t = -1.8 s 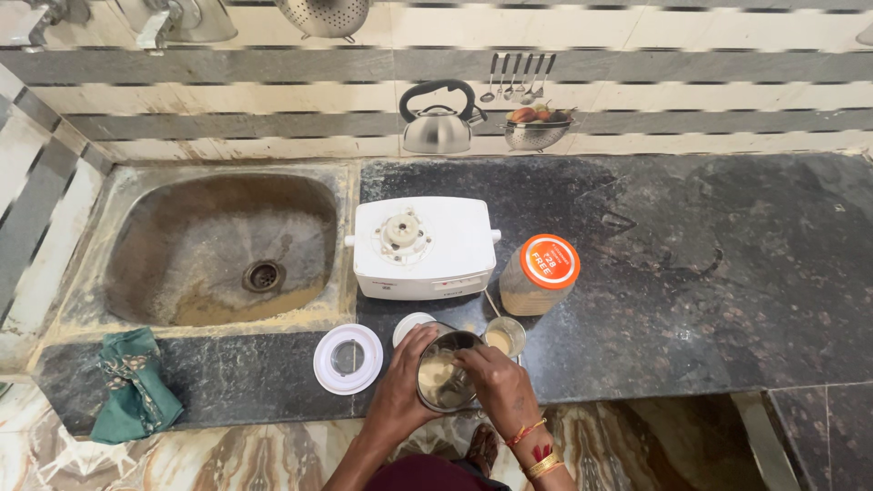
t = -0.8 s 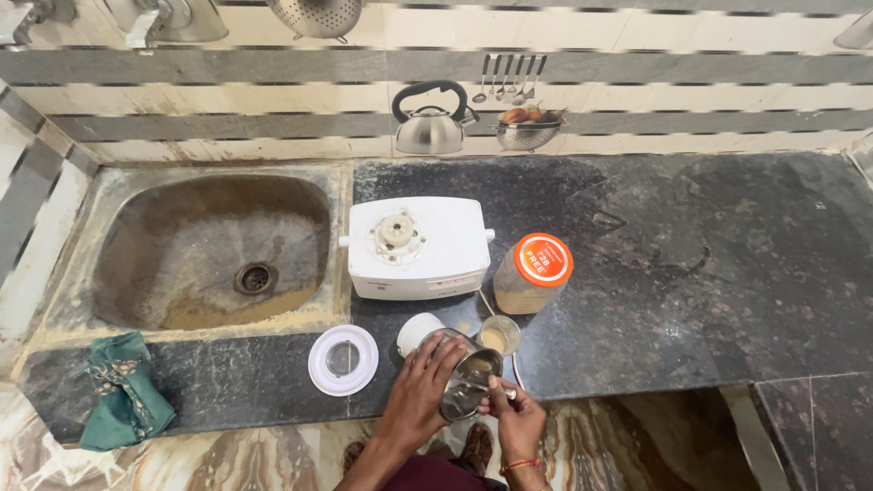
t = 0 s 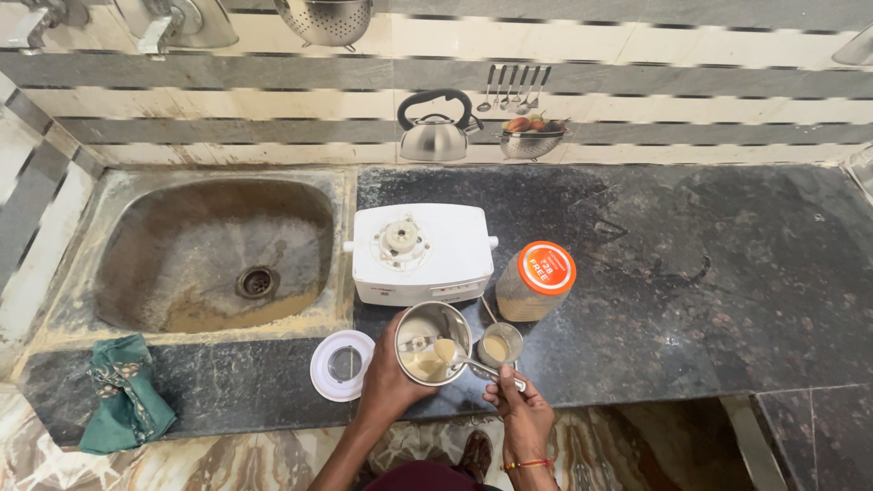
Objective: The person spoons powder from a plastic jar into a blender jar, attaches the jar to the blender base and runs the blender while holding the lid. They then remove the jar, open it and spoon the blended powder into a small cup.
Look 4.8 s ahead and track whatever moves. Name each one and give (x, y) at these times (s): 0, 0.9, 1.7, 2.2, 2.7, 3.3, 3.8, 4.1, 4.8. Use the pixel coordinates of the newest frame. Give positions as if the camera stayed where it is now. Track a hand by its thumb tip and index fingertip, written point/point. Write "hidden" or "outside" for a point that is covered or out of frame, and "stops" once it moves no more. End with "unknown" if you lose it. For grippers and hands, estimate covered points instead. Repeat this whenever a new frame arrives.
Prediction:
stainless steel blender jar: (432, 344) (437, 343) (435, 348) (434, 352) (438, 369) (442, 367) (447, 369) (458, 375) (454, 367)
steel spoon: (477, 366) (499, 358) (522, 358) (520, 357) (485, 364) (457, 366) (459, 364) (476, 373) (476, 385)
left hand: (441, 384)/(404, 311) (444, 383)/(409, 310) (441, 386)/(409, 313) (441, 394)/(408, 315) (448, 407)/(418, 332) (450, 403)/(429, 330) (456, 408)/(442, 335) (462, 415)/(455, 340) (459, 409)/(444, 333)
right hand: (508, 372)/(502, 371) (531, 369)/(523, 367) (539, 375)/(539, 368) (542, 378)/(535, 371) (514, 379)/(510, 369) (464, 368)/(464, 356) (465, 352)/(468, 346) (482, 361)/(483, 360) (493, 383)/(488, 380)

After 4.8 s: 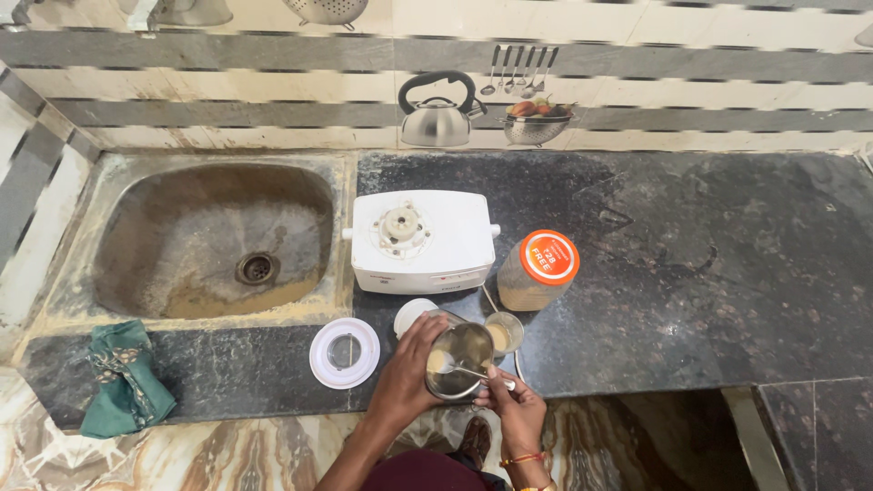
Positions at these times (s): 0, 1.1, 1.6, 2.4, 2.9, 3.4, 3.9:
stainless steel blender jar: (454, 356) (437, 330) (438, 331) (439, 336) (439, 348) (442, 360) (444, 356)
steel spoon: (476, 374) (487, 350) (522, 345) (524, 354) (483, 353) (481, 358) (454, 359)
left hand: (458, 397)/(445, 321) (443, 371)/(412, 292) (444, 374)/(413, 294) (445, 377)/(414, 298) (446, 386)/(416, 310) (448, 398)/(422, 325) (453, 394)/(432, 322)
right hand: (493, 372)/(489, 369) (519, 360)/(510, 358) (544, 354)/(541, 351) (543, 369)/(537, 363) (511, 368)/(505, 358) (490, 368)/(491, 356) (461, 355)/(463, 346)

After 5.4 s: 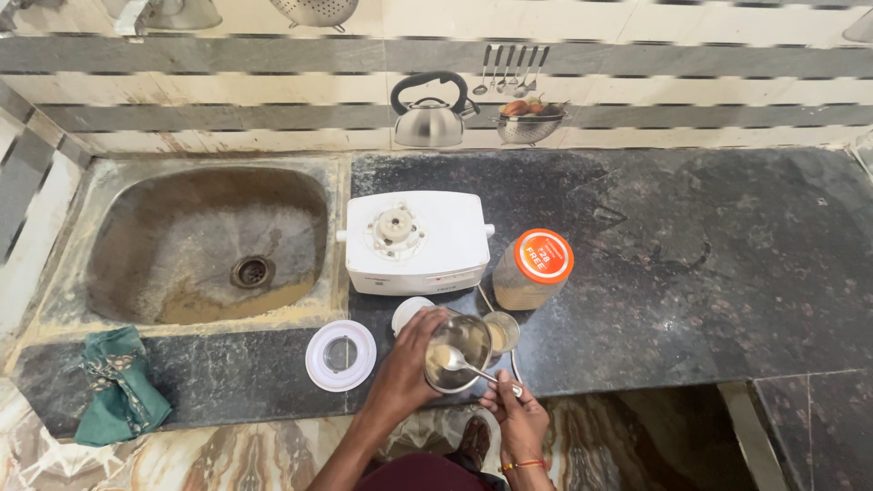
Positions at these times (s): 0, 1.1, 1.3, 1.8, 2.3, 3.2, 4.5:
stainless steel blender jar: (454, 351) (440, 335) (439, 335) (438, 335) (438, 336) (432, 340) (452, 364)
steel spoon: (479, 372) (474, 356) (477, 355) (523, 351) (517, 351) (508, 358) (464, 357)
left hand: (462, 395)/(446, 310) (444, 378)/(415, 298) (443, 377)/(416, 298) (442, 377)/(413, 298) (440, 376)/(412, 299) (438, 378)/(408, 300) (453, 401)/(451, 326)
right hand: (504, 377)/(497, 378) (504, 362)/(494, 363) (509, 363)/(499, 364) (548, 361)/(543, 359) (535, 369)/(533, 363) (511, 369)/(509, 356) (468, 343)/(468, 338)

